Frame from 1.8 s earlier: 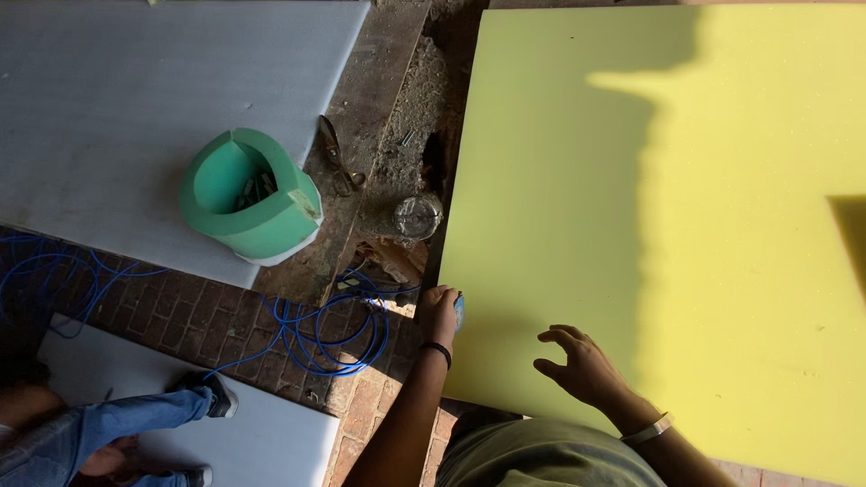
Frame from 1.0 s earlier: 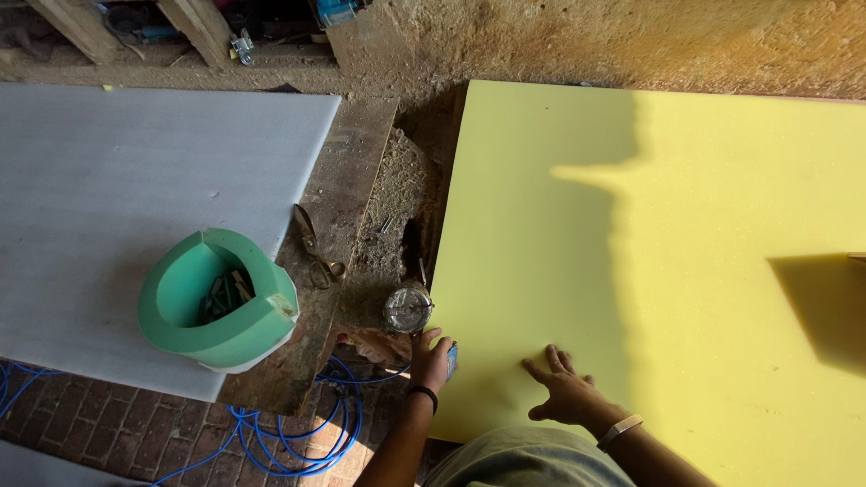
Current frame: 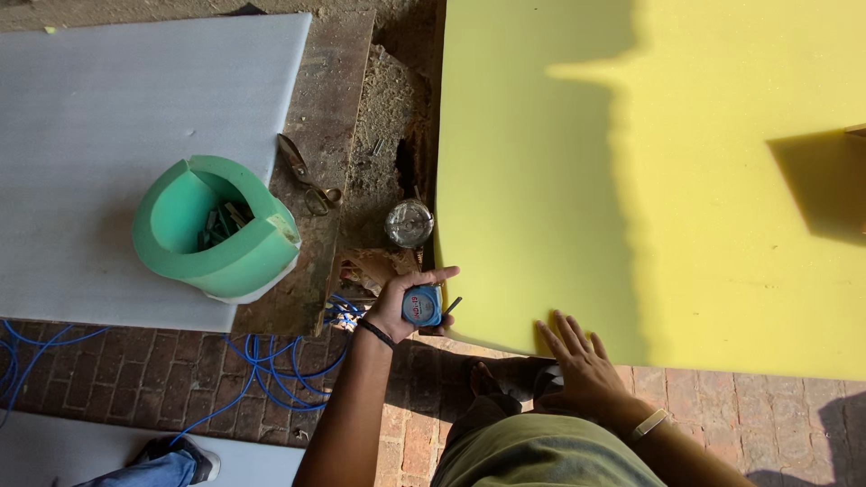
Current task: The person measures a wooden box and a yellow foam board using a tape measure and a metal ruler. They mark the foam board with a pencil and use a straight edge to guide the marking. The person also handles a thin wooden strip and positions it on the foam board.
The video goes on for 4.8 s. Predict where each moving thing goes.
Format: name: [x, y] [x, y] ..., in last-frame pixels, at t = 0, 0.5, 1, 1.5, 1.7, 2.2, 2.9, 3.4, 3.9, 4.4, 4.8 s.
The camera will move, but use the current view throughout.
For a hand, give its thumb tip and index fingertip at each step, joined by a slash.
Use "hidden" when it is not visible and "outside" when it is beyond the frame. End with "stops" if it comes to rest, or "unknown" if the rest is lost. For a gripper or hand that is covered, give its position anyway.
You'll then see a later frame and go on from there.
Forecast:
tape measure: [422, 306] [456, 206] hidden hidden hidden hidden hidden hidden [521, 315] [534, 312] [453, 291]
large yellow foam sheet: [656, 183] [714, 121] [730, 128] [740, 131] [711, 143] [666, 175] [647, 192] stops
thin metal ruler blade: hidden [563, 239] [563, 239] [580, 243] [558, 293] [599, 299] [660, 308] [669, 314] [596, 255] [552, 261] [653, 238]
left hand: [429, 274]/[456, 272] [438, 173]/[462, 155] [576, 292]/[555, 277] [570, 289]/[539, 263] [532, 312]/[523, 306] unknown
right hand: [543, 402]/[540, 321] [765, 145]/[846, 112] [696, 199]/[744, 170] [706, 226]/[733, 204] [686, 243]/[704, 215] [634, 371]/[622, 349] [645, 341]/[640, 333] [645, 356]/[676, 355] [595, 314]/[591, 320] [548, 303]/[549, 308] [620, 279]/[634, 286]

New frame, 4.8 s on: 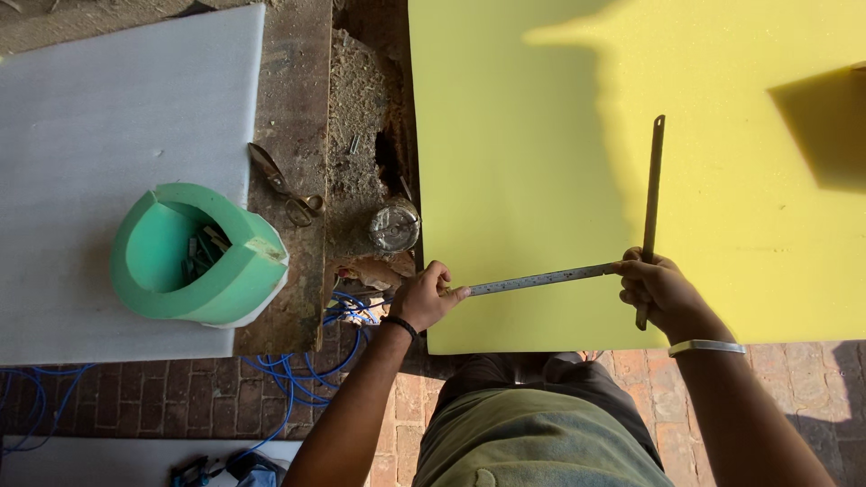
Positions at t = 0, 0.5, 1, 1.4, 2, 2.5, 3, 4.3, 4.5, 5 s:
tape measure: [449, 291] [415, 291] [427, 286] [417, 283] [424, 278] [421, 280] [417, 279] [412, 291] [429, 298] [416, 128]
thin metal ruler blade: [651, 221] [724, 207] [501, 248] [529, 232] [542, 228] [599, 245] [761, 300] [807, 345] outside [735, 163]
left hand: [469, 293]/[448, 278] [410, 290]/[412, 288] [423, 285]/[424, 283] [413, 285]/[413, 282] [419, 279]/[419, 278] [414, 279]/[418, 279] [412, 278]/[415, 276] [410, 293]/[411, 294] [428, 296]/[429, 292] [412, 127]/[412, 128]
right hand: [620, 261]/[636, 267] [700, 253]/[723, 248] [527, 274]/[537, 274] [553, 265]/[562, 266] [563, 262]/[573, 264] [610, 285]/[614, 286] [751, 342]/[755, 337] [817, 389]/[816, 379] [835, 394]/[839, 389] [723, 203]/[725, 197]

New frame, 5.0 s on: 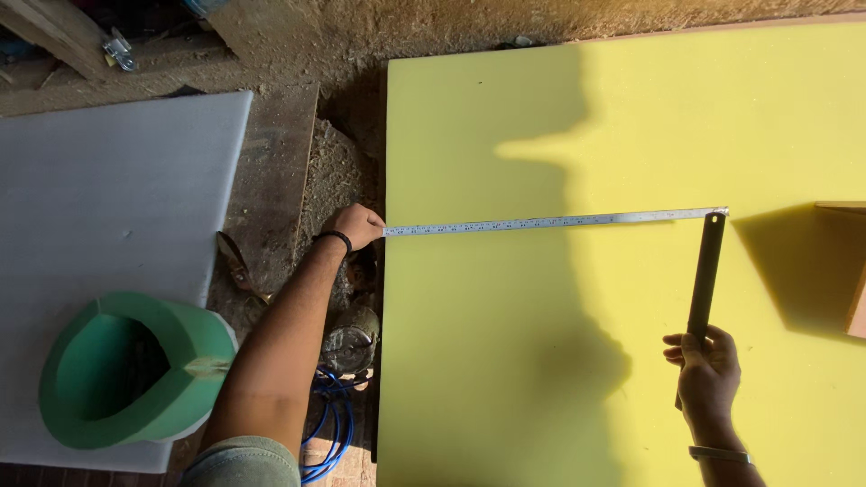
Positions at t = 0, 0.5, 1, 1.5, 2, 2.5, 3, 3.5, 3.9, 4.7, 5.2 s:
tape measure: [386, 231] [383, 206] [383, 207] [379, 210] [380, 209] [385, 202] [508, 260] hidden hidden hidden hidden
thin metal ruler blade: [700, 300] [685, 256] [699, 261] [708, 235] [705, 245] [710, 257] [698, 390] outside outside outside outside
left hand: [381, 231]/[382, 230] [377, 210]/[379, 209] [377, 210]/[379, 210] [371, 213]/[373, 213] [372, 213]/[372, 212] [378, 204]/[378, 206] [495, 253]/[494, 249] [531, 310]/[535, 277] outside outside outside
right hand: [689, 339]/[691, 332] [681, 274]/[682, 272] [691, 274]/[696, 274] [707, 268]/[714, 260] [709, 270]/[716, 259] [721, 288]/[726, 281] [684, 433]/[692, 417] outside outside outside outside

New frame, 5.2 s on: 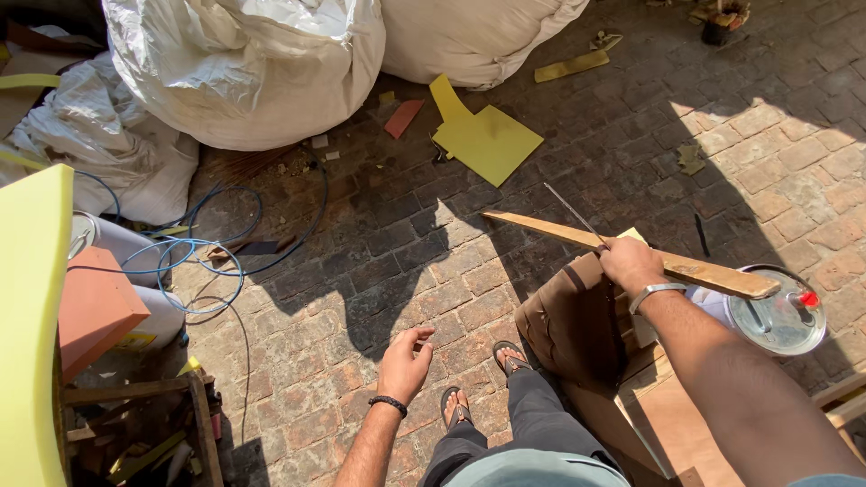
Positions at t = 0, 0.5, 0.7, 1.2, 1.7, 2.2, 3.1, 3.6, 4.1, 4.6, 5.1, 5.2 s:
thin metal ruler blade: [578, 216] [578, 223] [578, 223] [471, 258] outside outside outside outside outside outside outside outside
long thin wooden strip: [629, 253] [605, 236] [602, 240] [481, 263] outside outside outside outside outside outside outside outside
left hand: [433, 344]/[434, 330] [468, 335]/[464, 324] [468, 347]/[464, 336] [417, 465]/[409, 448] outside outside outside outside outside outside outside outside
right hand: [600, 251]/[603, 252] [616, 229]/[623, 235] [610, 233]/[618, 238] [506, 289]/[499, 281] outside outside outside outside outside outside outside outside

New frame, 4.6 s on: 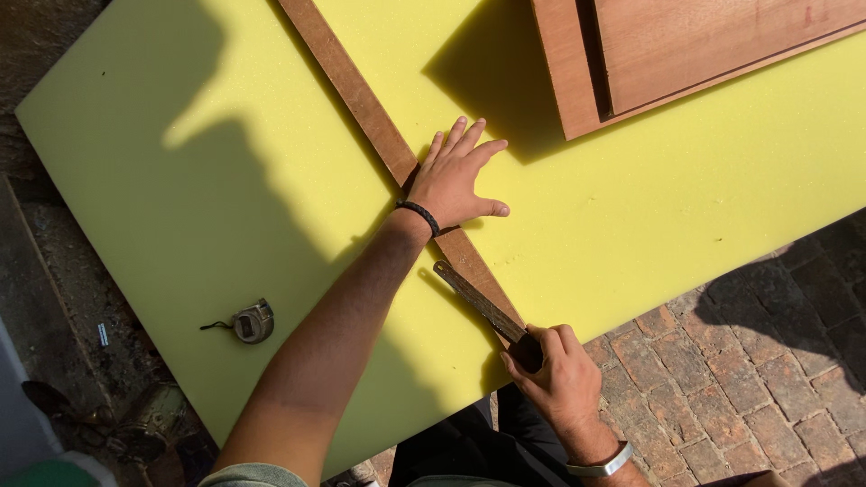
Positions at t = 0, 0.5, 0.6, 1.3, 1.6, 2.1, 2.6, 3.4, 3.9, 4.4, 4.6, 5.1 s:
thin metal ruler blade: [482, 303] [495, 299] [495, 300] [495, 301] [496, 300] [491, 297] [492, 302] [496, 301] [380, 23] outside outside outside
long thin wooden strip: [436, 216] [434, 199] [435, 201] [434, 203] [435, 203] [436, 203] [423, 187] [427, 190] [421, 171] [381, 105] [376, 90] [366, 80]
left hand: [496, 207]/[491, 132] [518, 257]/[527, 153] [518, 258]/[527, 153] [518, 257]/[528, 152] [519, 257]/[529, 151] [447, 132]/[417, 89] [404, 122]/[343, 80] [406, 122]/[348, 82] [403, 163]/[357, 80] [413, 167]/[366, 85] [413, 171]/[379, 102] [413, 170]/[372, 92]
right hand: [505, 359]/[533, 332] [511, 352]/[539, 326] [512, 351]/[541, 325] [510, 351]/[539, 328] [510, 351]/[540, 327] [512, 347]/[543, 326] [514, 345]/[544, 327] [519, 348]/[545, 323] [429, 137]/[427, 125] outside outside outside

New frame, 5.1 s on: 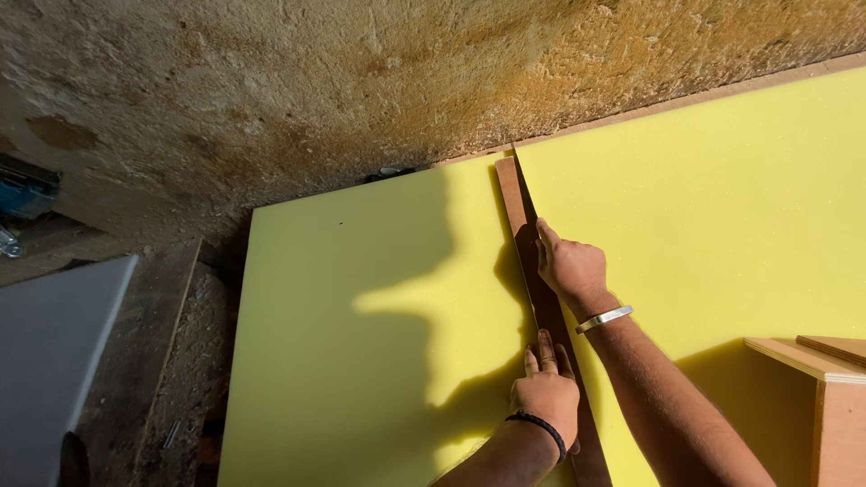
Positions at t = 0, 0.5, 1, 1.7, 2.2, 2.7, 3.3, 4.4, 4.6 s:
thin metal ruler blade: [529, 206] [535, 217] [541, 247] [600, 461] outside outside outside outside outside
long thin wooden strip: [555, 338] [556, 334] [564, 363] [585, 477] outside outside outside outside outside
left hand: [572, 454]/[554, 350] [573, 453]/[554, 342] [568, 446]/[552, 347] [576, 467]/[557, 375] outside/[578, 462] outside outside outside outside
right hand: [539, 243]/[540, 220] [541, 246]/[541, 225] [549, 275]/[547, 253] outside/[607, 479] outside outside outside outside outside

